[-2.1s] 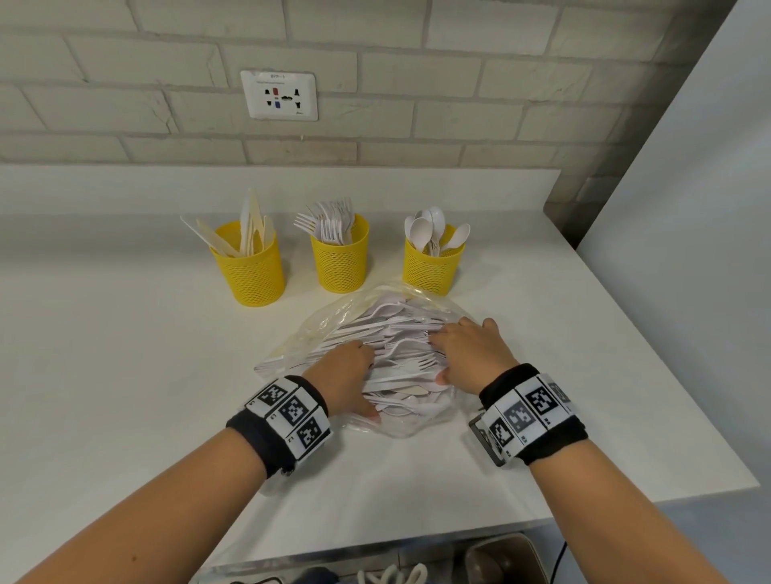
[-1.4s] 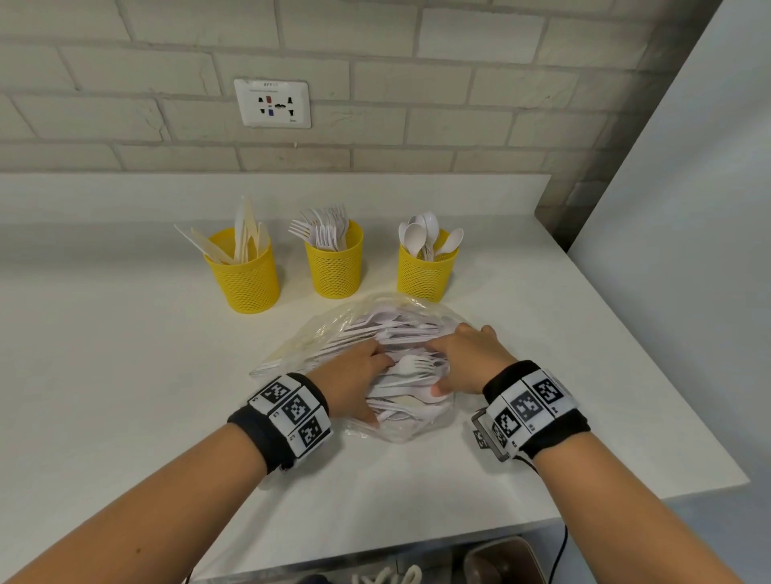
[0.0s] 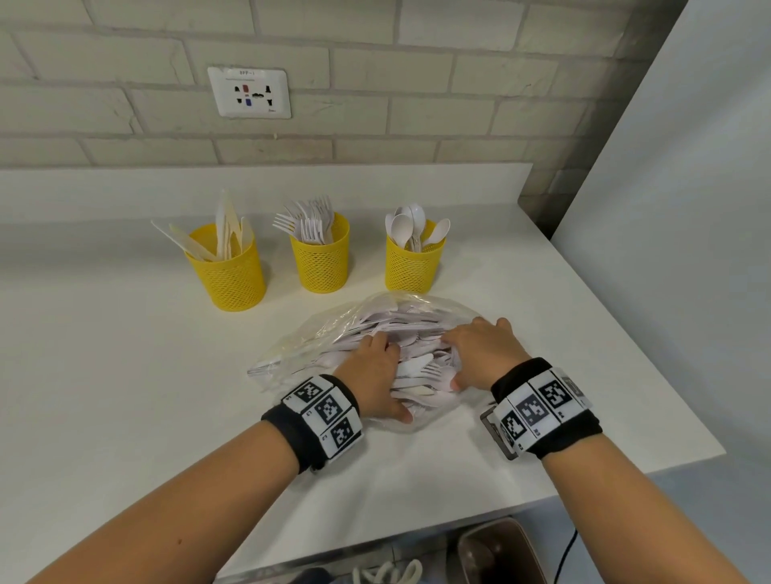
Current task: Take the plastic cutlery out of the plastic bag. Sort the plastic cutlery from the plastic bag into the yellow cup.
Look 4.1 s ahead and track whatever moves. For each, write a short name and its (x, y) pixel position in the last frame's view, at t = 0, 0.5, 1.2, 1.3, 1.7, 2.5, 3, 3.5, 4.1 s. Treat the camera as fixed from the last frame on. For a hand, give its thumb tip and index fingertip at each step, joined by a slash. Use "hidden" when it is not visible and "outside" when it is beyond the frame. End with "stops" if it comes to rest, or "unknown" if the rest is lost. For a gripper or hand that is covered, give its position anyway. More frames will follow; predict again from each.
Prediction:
bunch of mixed white plastic cutlery: (416, 371) (413, 366) (405, 375) (404, 375) (410, 373) (383, 304) (339, 193) (265, 161) (248, 190)
white plastic spoon: hidden hidden hidden hidden hidden hidden (356, 160) (257, 124) (240, 155)
left hand: (412, 417)/(398, 350) (419, 406)/(392, 348) (394, 412)/(380, 352) (393, 410)/(379, 361) (388, 408)/(382, 372) (374, 339)/(370, 322) (360, 237)/(358, 235) (314, 198)/(311, 187) (291, 218)/(285, 214)
right hand: (446, 380)/(440, 341) (443, 370)/(453, 345) (461, 368)/(452, 348) (460, 374)/(449, 347) (448, 374)/(440, 351) (462, 295)/(450, 266) (397, 291)/(389, 283) (313, 298)/(297, 245) (261, 282)/(263, 263)

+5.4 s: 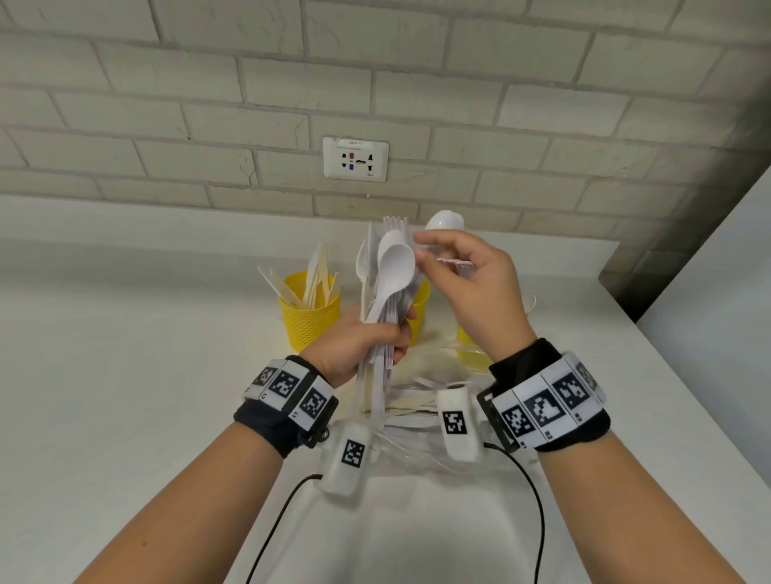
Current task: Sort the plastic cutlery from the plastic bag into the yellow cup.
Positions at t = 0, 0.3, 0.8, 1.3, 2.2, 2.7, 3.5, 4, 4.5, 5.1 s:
bunch of mixed white plastic cutlery: (385, 307) (385, 310) (381, 313) (347, 302) (354, 301) (361, 294) (372, 300) (393, 303) (384, 301) (385, 297)
white plastic forks: (395, 241) (407, 251) (458, 240) (433, 227) hidden hidden hidden hidden hidden hidden
white plastic spoons: hidden hidden (414, 246) (375, 228) (510, 206) (497, 291) hidden hidden hidden hidden
white plastic spoon: (388, 283) (390, 290) (385, 291) (344, 278) (358, 269) (371, 261) (441, 250) (457, 246) (597, 220) (501, 289)
white plastic spoon: hidden hidden hidden hidden hidden hidden hidden (421, 285) (554, 228) (492, 298)
white plastic forks: hidden hidden hidden hidden hidden hidden (395, 251) (417, 255) (407, 259) (407, 249)
left hand: (408, 342)/(414, 320) (405, 345)/(417, 324) (404, 342)/(402, 331) (373, 328)/(377, 317) (382, 323)/(385, 312) (396, 309)/(392, 306) (402, 319)/(398, 311) (430, 321)/(413, 313) (419, 312)/(404, 311) (417, 308)/(414, 307)
right hand: (418, 253)/(417, 233) (414, 248)/(413, 229) (483, 195)/(481, 200) (435, 216)/(438, 203) (532, 172)/(521, 173) (488, 280)/(492, 264) (471, 219)/(481, 220) (435, 237)/(432, 253) (613, 181)/(598, 175) (490, 270)/(491, 255)

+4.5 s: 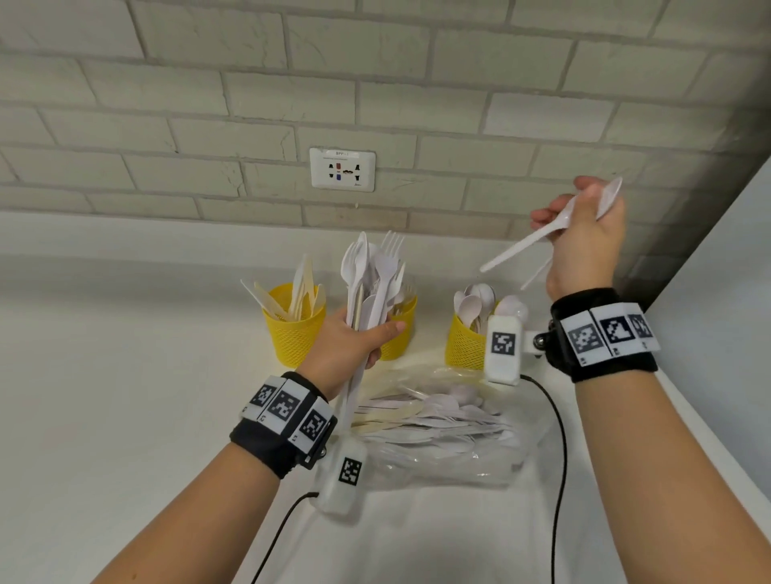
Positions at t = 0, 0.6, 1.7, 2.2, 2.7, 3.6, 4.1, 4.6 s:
bunch of mixed white plastic cutlery: (365, 313) (366, 309) (323, 318) (323, 315) (331, 314) (341, 322) (353, 318) (345, 318)
white plastic spoon: (578, 229) (488, 298) hidden hidden hidden hidden hidden hidden
white plastic spoon: (536, 237) (478, 308) hidden hidden hidden hidden hidden hidden
white plastic forks: (385, 271) (385, 260) (420, 242) (374, 287) hidden hidden hidden hidden
white plastic spoons: hidden hidden (332, 294) (335, 294) (343, 289) (434, 230) (495, 281) (480, 304)
left hand: (401, 324)/(386, 323) (399, 319)/(395, 319) (361, 312)/(350, 320) (362, 315)/(351, 320) (370, 307)/(362, 313) (378, 317)/(359, 331) (390, 318)/(369, 331) (388, 316)/(365, 332)
right hand: (593, 189)/(577, 183) (476, 280)/(477, 264) (426, 224)/(434, 209) (392, 273)/(397, 234) (351, 263)/(338, 272) (449, 201)/(449, 193) (504, 265)/(499, 257) (483, 309)/(488, 304)

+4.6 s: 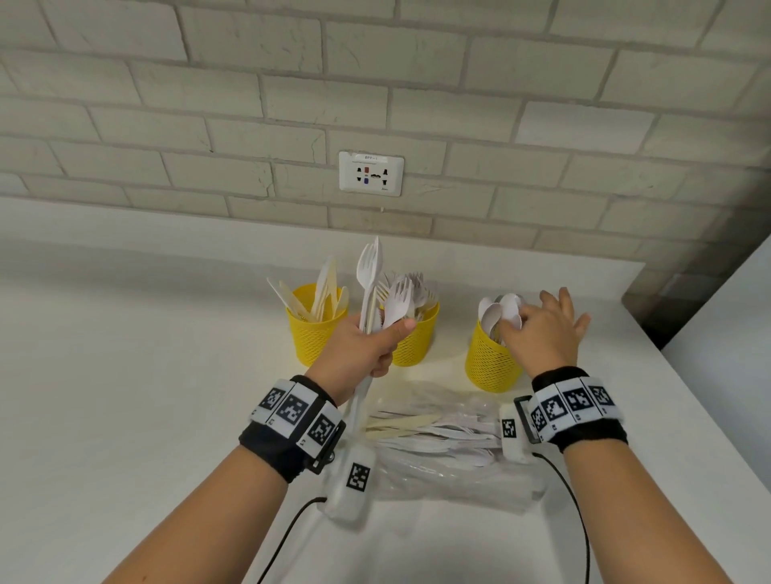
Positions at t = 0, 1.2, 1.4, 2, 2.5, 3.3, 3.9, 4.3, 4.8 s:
bunch of mixed white plastic cutlery: (369, 323) (372, 324) (370, 322) (352, 326) (347, 326) (354, 326) (364, 363) (320, 241) (296, 238)
white plastic forks: (398, 303) (405, 277) (406, 277) (454, 233) (422, 270) (402, 291) hidden hidden hidden
white plastic spoon: hidden hidden hidden (357, 272) (352, 274) (360, 273) (411, 255) (558, 251) (498, 318)
left hand: (411, 323)/(388, 338) (415, 328)/(395, 336) (409, 323)/(391, 336) (376, 302)/(391, 327) (373, 311)/(383, 330) (394, 323)/(386, 331) (399, 334)/(396, 347) (318, 168)/(343, 204) (275, 160)/(311, 191)
right hand: (506, 320)/(512, 315) (381, 280)/(377, 268) (381, 275)/(382, 268) (466, 211)/(472, 194) (430, 252)/(427, 239) (410, 295)/(385, 278) (433, 215)/(414, 213) (577, 215)/(556, 214) (506, 287)/(515, 276)

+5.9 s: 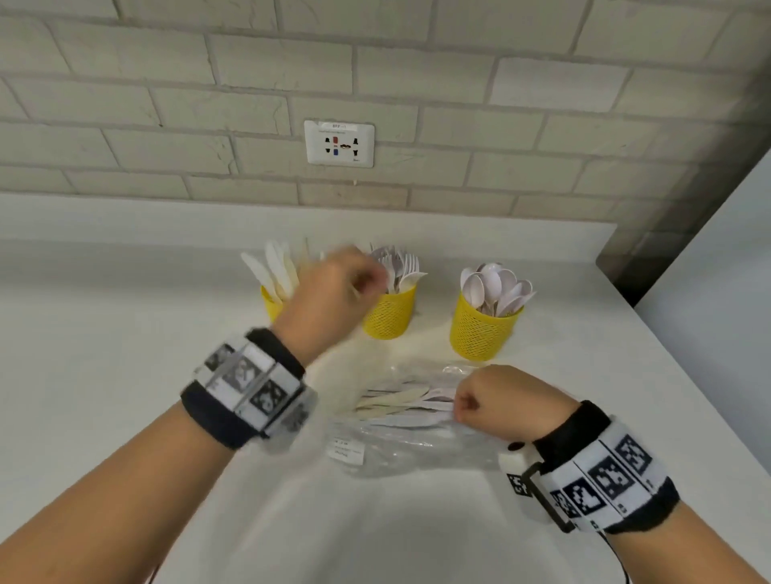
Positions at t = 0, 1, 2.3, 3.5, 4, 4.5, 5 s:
clear plastic bag: (422, 421) (435, 427) (439, 423) (438, 419) stops
thick bunch of white plastic cutlery: (410, 406) (439, 436) (455, 432) (448, 420) (453, 425) (448, 417) (451, 418)
left hand: (376, 284)/(381, 283) (351, 424)/(357, 418) (386, 441)/(400, 367) (431, 422)/(406, 369) (427, 466)/(415, 366) (424, 462)/(414, 389) (422, 458)/(421, 393)
right hand: (457, 402)/(466, 417) (508, 398)/(494, 395) (501, 407)/(495, 397) (491, 402)/(470, 368) (491, 416)/(481, 379) (490, 393)/(495, 382) (480, 395)/(474, 389)

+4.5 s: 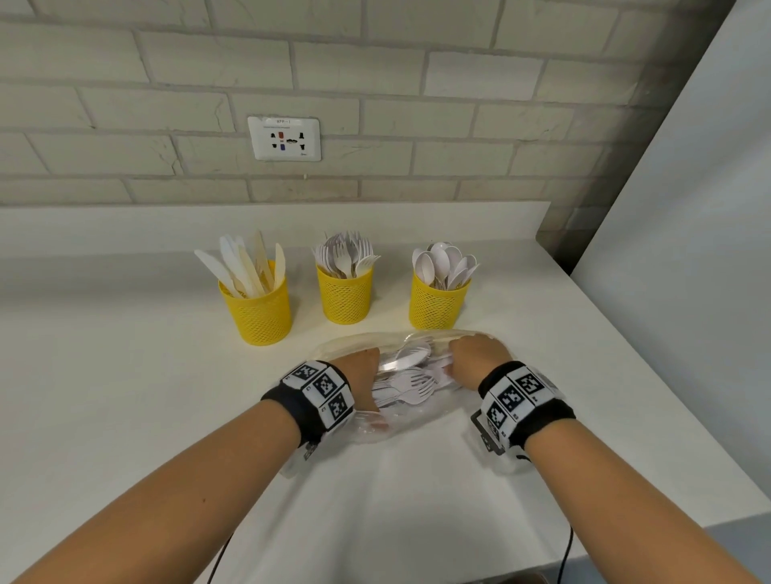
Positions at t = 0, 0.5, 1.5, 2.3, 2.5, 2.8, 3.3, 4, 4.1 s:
clear plastic bag: (404, 383) (401, 382) (414, 379) (399, 380) (398, 371) (382, 366) (378, 371) (348, 386) (348, 386)
thick bunch of white plastic cutlery: (407, 377) (410, 378) (413, 377) (363, 315) (340, 289) (258, 246) (247, 252) (272, 273) (289, 283)
left hand: (393, 427)/(379, 365) (390, 424)/(385, 368) (396, 408)/(400, 373) (380, 353)/(374, 323) (375, 323)/(363, 302) (306, 246)/(300, 247) (297, 264)/(284, 261) (309, 291)/(298, 283) (322, 298)/(312, 285)
right hand: (448, 359)/(452, 350) (439, 362)/(433, 358) (475, 337)/(455, 312) (449, 392)/(424, 407) (446, 386)/(437, 396) (439, 383)/(439, 385) (346, 383)/(321, 388) (317, 349)/(308, 348) (336, 272)/(332, 281)

